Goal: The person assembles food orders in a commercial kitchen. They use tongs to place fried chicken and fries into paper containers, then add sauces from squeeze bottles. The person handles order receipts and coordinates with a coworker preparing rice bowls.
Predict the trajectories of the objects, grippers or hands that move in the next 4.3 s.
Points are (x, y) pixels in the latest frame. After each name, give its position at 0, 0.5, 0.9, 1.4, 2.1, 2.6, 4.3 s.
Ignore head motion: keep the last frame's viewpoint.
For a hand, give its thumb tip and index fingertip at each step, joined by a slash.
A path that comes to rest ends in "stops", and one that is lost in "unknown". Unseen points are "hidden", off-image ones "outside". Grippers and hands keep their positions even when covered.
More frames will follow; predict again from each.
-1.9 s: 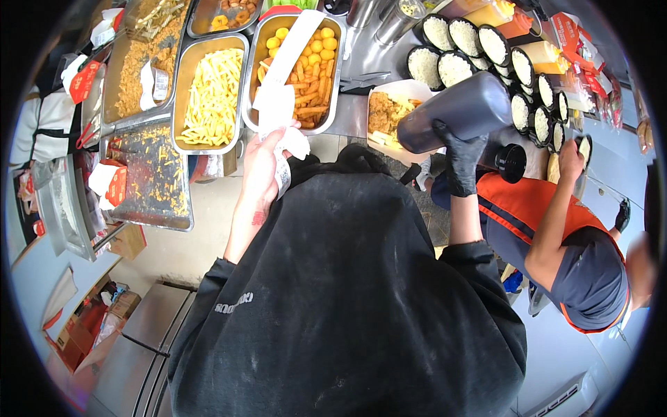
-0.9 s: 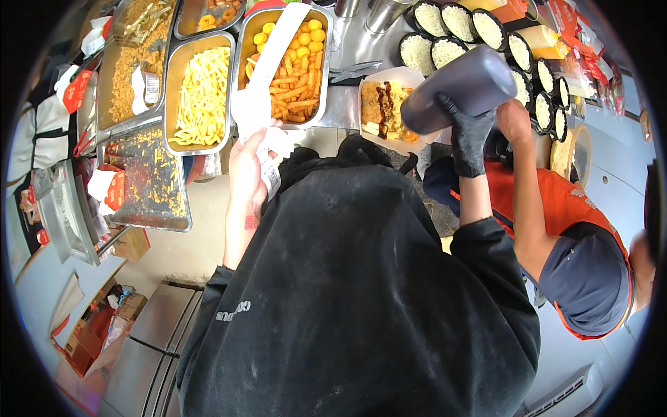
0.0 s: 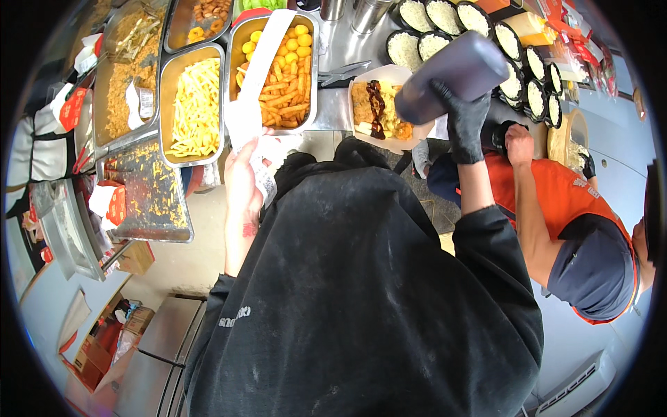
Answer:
dark brown sauce squeeze bottle: (451, 78) (439, 81) (443, 78) (433, 74) (469, 59) (470, 109) (494, 10)
long white order receipt: (252, 136) (253, 136) (251, 132) (251, 131) (253, 130) (252, 137) (291, 103)
left hand: (254, 140)/(264, 130) (255, 141)/(265, 131) (253, 140)/(263, 129) (255, 137)/(266, 127) (257, 135)/(267, 126) (254, 141)/(262, 132) (299, 111)/(303, 110)
right hand: (434, 78)/(465, 66) (424, 74)/(453, 61) (425, 72)/(456, 62) (417, 69)/(449, 54) (448, 51)/(473, 47) (480, 105)/(468, 96) (502, 15)/(493, 2)

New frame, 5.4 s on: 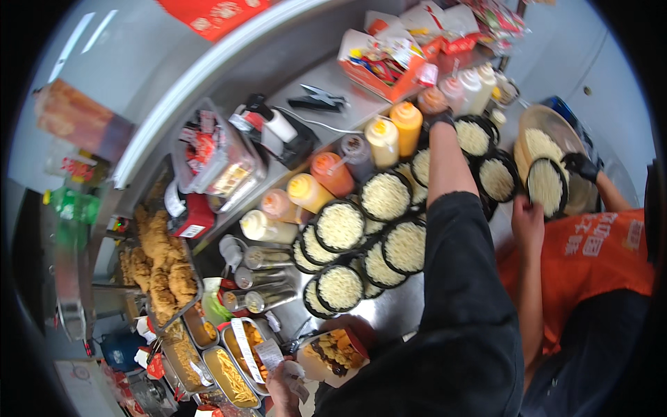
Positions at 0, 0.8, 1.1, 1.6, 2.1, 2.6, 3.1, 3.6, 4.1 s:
red sauce squeeze bottle: (434, 104) (447, 104) (442, 113) (329, 235) (287, 365) (287, 343) (292, 340) (293, 347) (304, 335)
long white order receipt: (275, 360) (276, 361) (270, 366) (257, 383) (255, 404) stops
left hand: (280, 363)/(287, 358) (282, 365)/(289, 360) (276, 369)/(283, 364) (261, 389)/(263, 379) (258, 408)/(261, 401) stops
right hand: (444, 90)/(439, 86) (452, 92)/(446, 88) (454, 109)/(445, 99) (331, 244)/(348, 166) (290, 366)/(296, 343) (278, 352)/(298, 321) (281, 346)/(293, 321) (281, 347)/(291, 324) (289, 334)/(305, 307)

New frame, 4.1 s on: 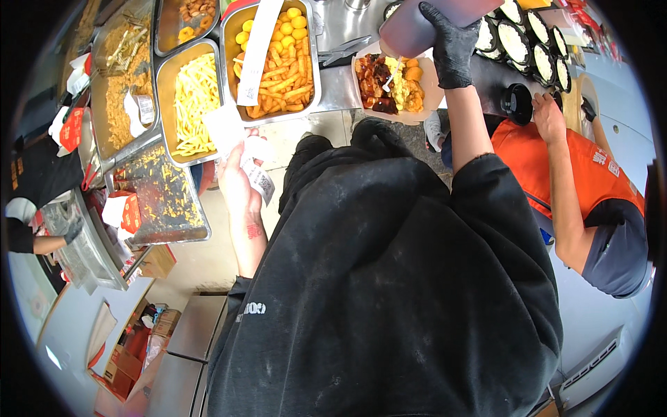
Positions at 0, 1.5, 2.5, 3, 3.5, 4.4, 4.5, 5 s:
red sauce squeeze bottle: (432, 21) (440, 30) (451, 53) (373, 23) outside outside stops
long white order receipt: (231, 138) (235, 125) (233, 116) (232, 127) (219, 157) (305, 95) (309, 87) (318, 74)
left hand: (239, 142)/(247, 130) (241, 134)/(250, 122) (242, 122)/(249, 112) (238, 136)/(246, 123) (223, 162)/(230, 147) (306, 110)/(320, 102) (313, 114)/(326, 103) (308, 116)/(316, 114)
right hand: (423, 7)/outside (423, 26)/(442, 19) (471, 48)/(446, 38) (377, 8)/(359, 6) outside (317, 84)/(314, 69) (323, 69)/(324, 57) (347, 38)/(345, 29)

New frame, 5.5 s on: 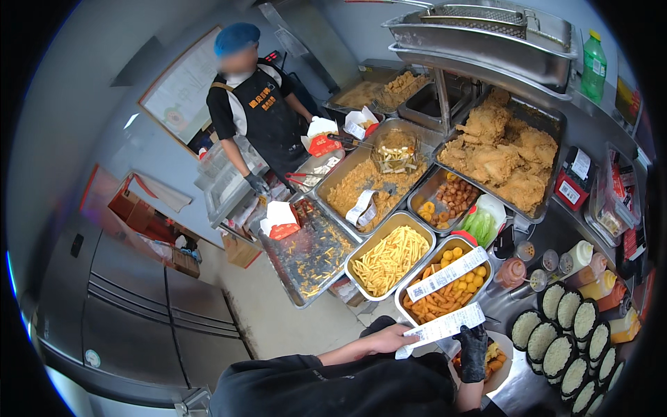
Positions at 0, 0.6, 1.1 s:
long white order receipt: (444, 326) (394, 267) (396, 255)
left hand: (420, 339)/(420, 341) (376, 283)/(377, 291) (362, 264)/(366, 263)
right hand: (463, 332)/(465, 322) (414, 312)/(421, 301) (411, 314)/(416, 309)

